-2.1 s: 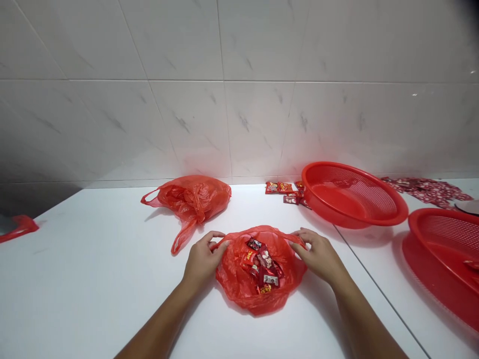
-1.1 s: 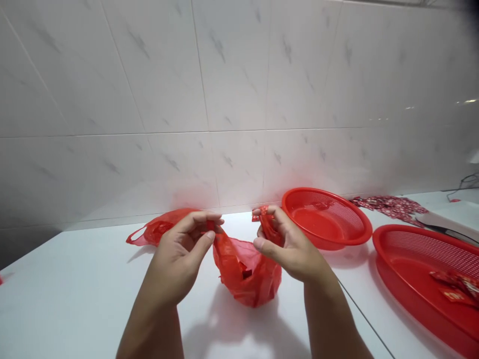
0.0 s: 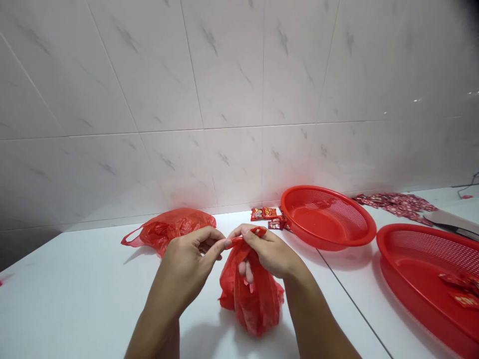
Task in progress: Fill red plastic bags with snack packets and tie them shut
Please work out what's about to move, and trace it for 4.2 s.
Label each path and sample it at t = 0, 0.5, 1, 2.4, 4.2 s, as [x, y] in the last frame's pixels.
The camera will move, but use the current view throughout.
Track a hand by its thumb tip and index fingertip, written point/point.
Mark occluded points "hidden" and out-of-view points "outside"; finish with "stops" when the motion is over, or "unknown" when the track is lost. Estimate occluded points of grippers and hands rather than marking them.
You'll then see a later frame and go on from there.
red plastic bag of snack packets: [252, 289] [251, 290] [239, 298] [237, 301] [238, 269]
left hand: [232, 241]/[228, 252] [245, 273]/[243, 218] [230, 237]/[242, 225] [224, 260]/[208, 273] unknown
right hand: [240, 225]/[227, 244] [241, 257]/[234, 263] [243, 242]/[241, 249] [252, 253]/[268, 265] [230, 239]/[242, 260]

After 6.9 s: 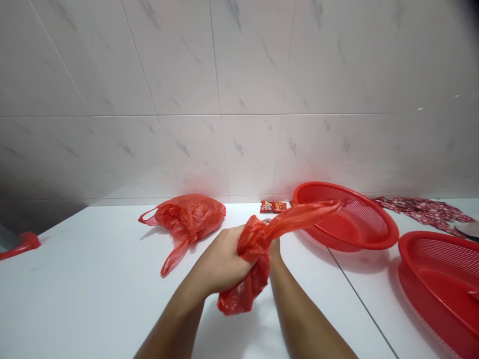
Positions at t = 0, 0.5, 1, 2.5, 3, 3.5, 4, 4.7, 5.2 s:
red bag stuffed with spare bags: [189, 217] [189, 217] [189, 217] [189, 217] [201, 226] [187, 222] stops
thin red plastic bag: hidden hidden hidden [251, 267] [248, 262] [248, 253] [230, 250] [233, 244] [250, 255]

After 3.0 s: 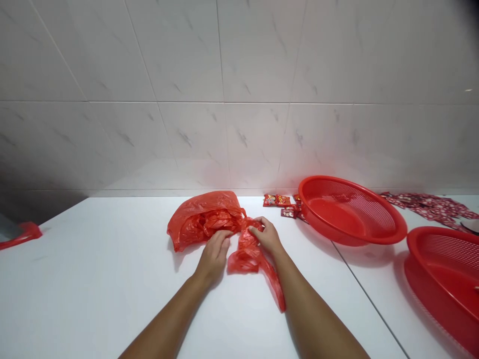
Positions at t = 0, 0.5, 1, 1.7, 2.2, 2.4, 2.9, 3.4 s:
red bag stuffed with spare bags: [204, 218] [190, 214] stops
thin red plastic bag: [251, 254] [251, 246] [233, 243] [236, 236] [254, 248] [257, 249] [265, 254] [262, 257]
left hand: [226, 240]/[231, 238] [222, 245]/[215, 236] [225, 242]/[223, 245] [215, 249]/[215, 243] [228, 255]/[229, 245] [226, 251]/[225, 242] [239, 264]/[243, 257] [226, 248]/[236, 245]
right hand: [251, 227]/[253, 223] [263, 217]/[267, 225] [252, 226]/[256, 219] [263, 231]/[258, 223] [278, 236]/[275, 232] [289, 243]/[285, 234] [296, 243]/[291, 233] [293, 247]/[288, 234]

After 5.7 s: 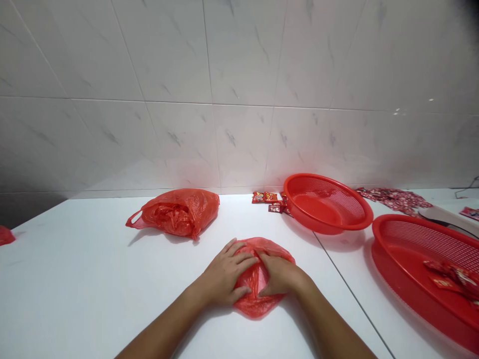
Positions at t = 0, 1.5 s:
thin red plastic bag: [257, 276] [252, 262]
left hand: [246, 290]/[260, 264] [253, 279]/[248, 246]
right hand: [261, 300]/[256, 252] [256, 267]/[254, 242]

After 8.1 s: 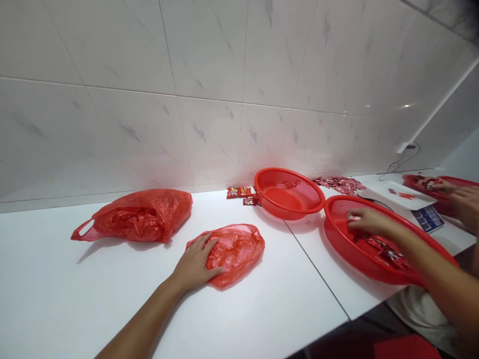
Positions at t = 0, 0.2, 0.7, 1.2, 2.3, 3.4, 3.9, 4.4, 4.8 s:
thin red plastic bag: [230, 254] [230, 254] [230, 254] [230, 254] [230, 254] [231, 256] [229, 255] [217, 255] [199, 237]
handful of red snack packets: [355, 231] [372, 203] [233, 241] [237, 250] [231, 257] [232, 257] [232, 257] [224, 256] [211, 245]
left hand: [222, 268]/[217, 239] [221, 267]/[217, 239] [222, 279]/[219, 238] [221, 279]/[218, 238] [221, 278]/[218, 237] [197, 242]/[195, 236] [197, 244]/[196, 243] [190, 243]/[190, 238] [177, 228]/[176, 225]
right hand: [345, 214]/[350, 217] [362, 188]/[368, 188] [228, 247]/[223, 244] [234, 243]/[228, 237] [235, 237]/[232, 238] [258, 221]/[266, 228] [258, 250]/[263, 246] [253, 218]/[262, 221] [242, 190]/[247, 198]

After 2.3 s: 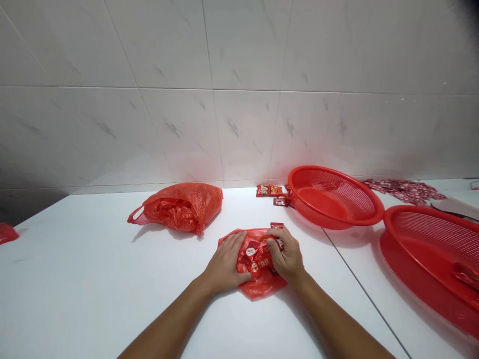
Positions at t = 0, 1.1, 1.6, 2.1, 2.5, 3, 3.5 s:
thin red plastic bag: [256, 266] [266, 261] [263, 259] [253, 262] [239, 245] [252, 216] [263, 232]
handful of red snack packets: [262, 257] [262, 258] [262, 258] [256, 257] [246, 246] [248, 234] hidden
left hand: [250, 277]/[248, 234] [228, 236]/[226, 229] [227, 237]/[227, 236] [222, 236]/[221, 230] [211, 220]/[210, 217] [232, 199]/[230, 184] [252, 208]/[253, 195]
right hand: [269, 239]/[265, 239] [294, 223]/[303, 233] [292, 254]/[297, 251] [292, 221]/[302, 225] [285, 189]/[288, 198] [258, 215]/[254, 189] [244, 209]/[259, 228]

